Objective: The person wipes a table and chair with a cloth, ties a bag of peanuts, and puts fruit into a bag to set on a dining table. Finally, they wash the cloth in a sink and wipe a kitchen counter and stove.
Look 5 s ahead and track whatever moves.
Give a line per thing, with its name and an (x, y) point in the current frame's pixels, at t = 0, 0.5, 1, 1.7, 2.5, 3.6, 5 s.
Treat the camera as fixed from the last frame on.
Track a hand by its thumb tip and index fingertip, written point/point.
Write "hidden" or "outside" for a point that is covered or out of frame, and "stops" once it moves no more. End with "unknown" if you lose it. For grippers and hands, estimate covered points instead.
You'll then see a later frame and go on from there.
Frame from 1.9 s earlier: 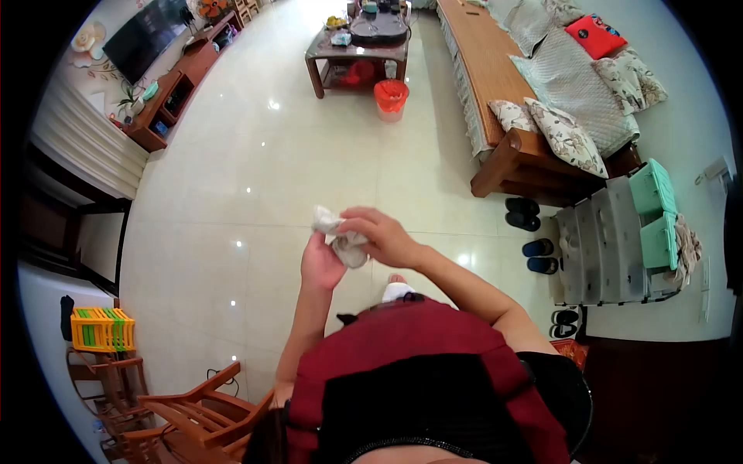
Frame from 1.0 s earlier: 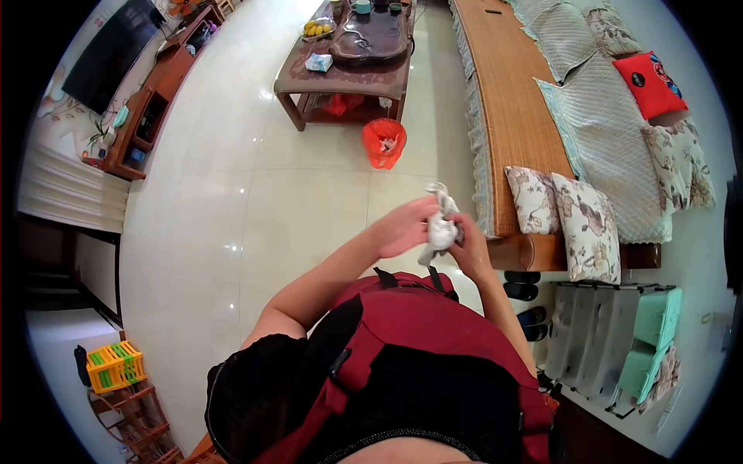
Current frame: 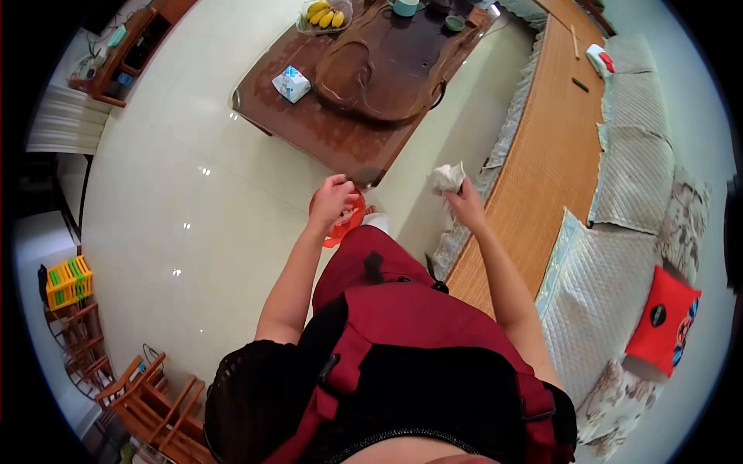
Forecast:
white cloth: (447, 179) (362, 87) (405, 61) (374, 34) (370, 46) (408, 69) (212, 393)
left hand: (350, 183)/(345, 179) (353, 141)/(342, 142) (365, 103)/(345, 95) (370, 96)/(341, 88) (374, 71)/(349, 60) (374, 71)/(353, 59) (208, 390)/(201, 377)
right hand: (446, 192)/(450, 177) (374, 97)/(367, 92) (419, 63)/(410, 60) (381, 40)/(374, 36) (385, 47)/(376, 41) (419, 78)/(413, 73) (207, 400)/(196, 398)

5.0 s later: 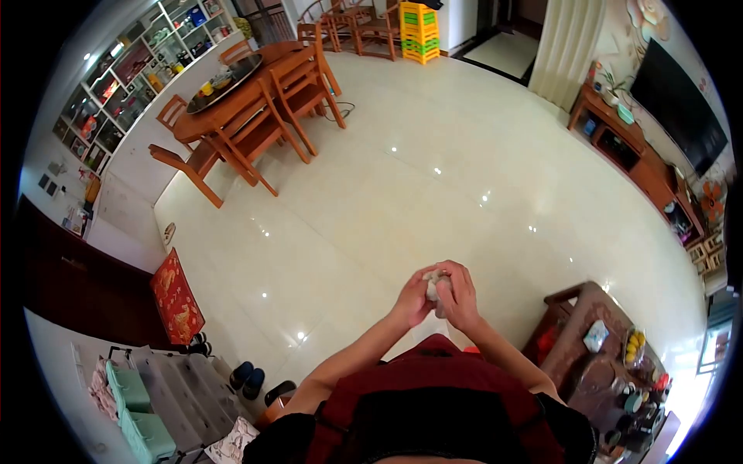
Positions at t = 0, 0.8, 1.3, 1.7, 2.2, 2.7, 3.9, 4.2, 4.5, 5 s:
white cloth: (434, 285) (345, 80) (354, 60) (346, 39) (341, 23) (337, 13) outside outside outside (351, 12)
left hand: (429, 272)/(442, 268) (343, 82)/(342, 72) (408, 48)/(414, 46) (392, 22)/(390, 22) (380, 6)/(380, 7) outside (368, 4)/(366, 4) (357, 8)/(353, 7) (347, 13)/(345, 13) (347, 14)/(347, 13)
right hand: (439, 285)/(442, 267) (343, 87)/(345, 74) (356, 60)/(356, 59) unknown

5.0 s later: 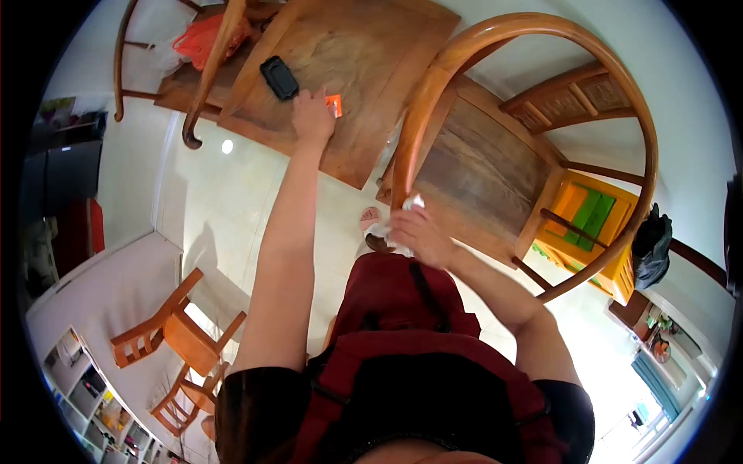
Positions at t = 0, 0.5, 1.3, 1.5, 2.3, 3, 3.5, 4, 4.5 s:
white cloth: (401, 223) (464, 92) (554, 167) (543, 161) (517, 227) (492, 187) (309, 134) (333, 7) (426, 14)
small orange packet: (332, 107) (359, 72) (363, 65) (361, 65) (370, 59) stops
small black case: (279, 78) (279, 78) (279, 78) (279, 78) (279, 78) (278, 76) (238, 106) (236, 96) (325, 18)
left hand: (331, 106)/(324, 88) (354, 61)/(348, 64) (338, 60)/(326, 54) (328, 59)/(316, 54) (467, 167)/(460, 143) (301, 85)/(261, 73) (252, 113)/(226, 91) (248, 104)/(224, 80) (317, 32)/(312, 6)
right hand: (404, 239)/(393, 231) (459, 96)/(469, 83) (547, 171)/(555, 161) (531, 164)/(540, 157) (513, 236)/(519, 224) (497, 194)/(492, 182) (303, 157)/(294, 138) (338, 20)/(327, 6) (420, 26)/(424, 12)

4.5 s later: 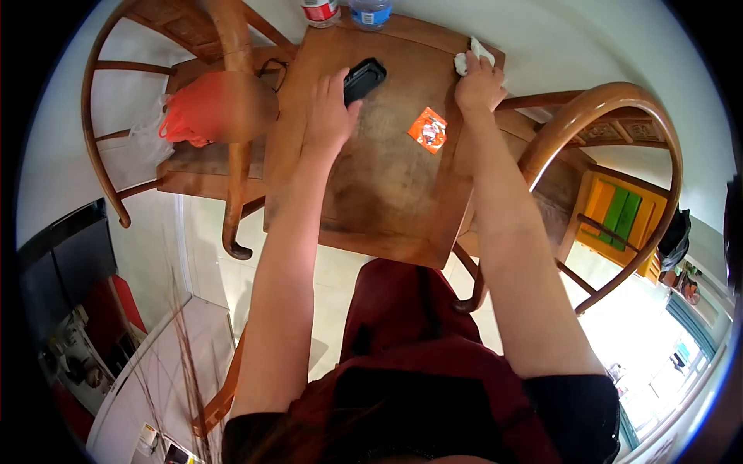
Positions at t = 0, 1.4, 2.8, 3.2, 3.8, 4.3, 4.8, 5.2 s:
white cloth: (474, 57) (411, 118) (393, 230) (292, 181) (272, 191) stops
small orange packet: (428, 130) (372, 58) (350, 37) stops
small black case: (362, 80) (372, 63) (352, 44) (352, 44) (352, 44) hidden hidden hidden
red plastic bag of peanuts: (207, 109) (207, 109) (207, 109) (207, 109) (192, 113) (197, 152) (209, 159) (207, 156)
left hand: (357, 102)/(344, 68) (372, 78)/(344, 47) (316, 266)/(299, 249) (176, 210)/(169, 202) (183, 138)/(185, 141) (162, 167)/(163, 169) (169, 162)/(167, 163) (174, 172)/(163, 161)
right hand: (469, 74)/(470, 54) (416, 137)/(408, 113) (392, 247)/(376, 227) (303, 202)/(284, 177) (173, 130)/(155, 113) (180, 135)/(186, 131) (190, 155)/(194, 148) (191, 170)/(191, 160)

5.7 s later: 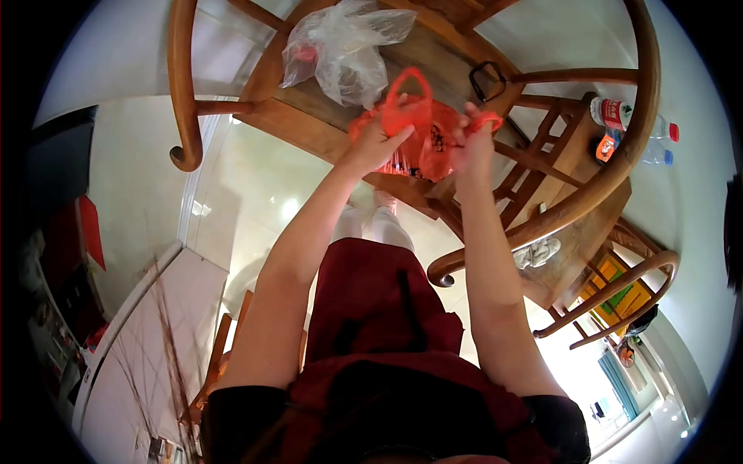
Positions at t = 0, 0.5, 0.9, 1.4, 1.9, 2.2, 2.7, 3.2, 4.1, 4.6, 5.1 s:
red plastic bag of peanuts: (416, 139) (406, 142) (394, 159) (404, 144) (402, 147) (402, 145) (401, 145) (395, 128) (401, 106) (398, 122) (406, 120)
left hand: (414, 135)/(421, 112) (408, 111)/(409, 105) (409, 147)/(408, 144) (420, 148)/(413, 122) (408, 122)/(410, 125) (406, 153)/(410, 140) (405, 134)/(400, 129) (394, 147)/(389, 148) (419, 110)/(426, 135) (410, 133)/(409, 144) (404, 121)/(407, 127)
right hand: (482, 111)/(463, 106) (461, 105)/(444, 108) (427, 103)/(412, 107) (399, 150)/(383, 112) (417, 145)/(413, 154) (432, 149)/(425, 134) (416, 132)/(407, 126) (445, 105)/(437, 99) (485, 55)/(478, 60) (468, 65)/(457, 67) (461, 86)/(454, 83)

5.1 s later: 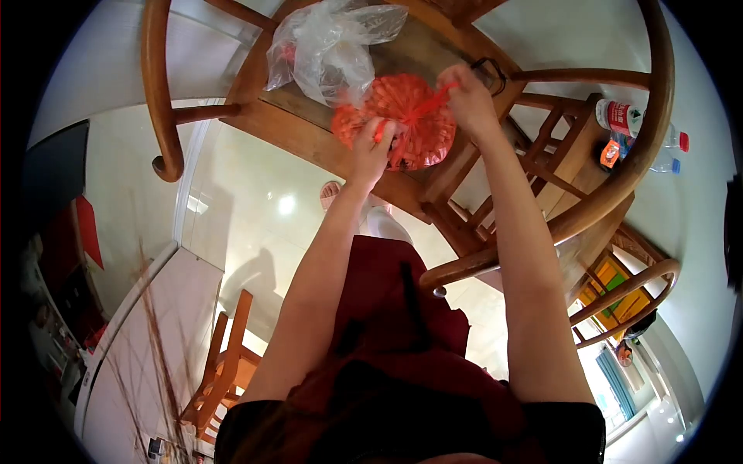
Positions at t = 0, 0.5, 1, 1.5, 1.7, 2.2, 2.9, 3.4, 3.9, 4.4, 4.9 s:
red plastic bag of peanuts: (397, 122) (392, 125) (399, 126) (398, 127) (394, 122) (387, 122) (378, 134) stops
clear plastic bag with yellow fruit: (337, 52) (337, 52) (337, 52) (337, 52) (337, 52) (337, 52) (330, 27) (362, 34) (381, 56) (383, 61) (369, 71)
clear plastic bag with red fruit: (286, 55) (286, 55) (286, 55) (286, 55) (286, 55) (286, 55) (285, 52) (258, 44) (277, 41) stops
left hand: (394, 123)/(397, 129) (417, 132)/(418, 129) (417, 126)/(405, 123) (416, 123)/(421, 117) (408, 122)/(409, 115) (389, 143)/(393, 136) (276, 43)/(273, 30) (266, 98)/(240, 83) (338, 61)/(323, 58) (394, 64)/(397, 53) (410, 130)/(411, 81)
right hand: (456, 85)/(449, 82) (440, 135)/(416, 111) (454, 151)/(452, 150) (427, 118)/(414, 107) (422, 122)/(411, 111) (419, 125)/(419, 113) outside (391, 53)/(382, 47) (459, 57)/(466, 39) (364, 58)/(365, 52) (353, 74)/(351, 69)

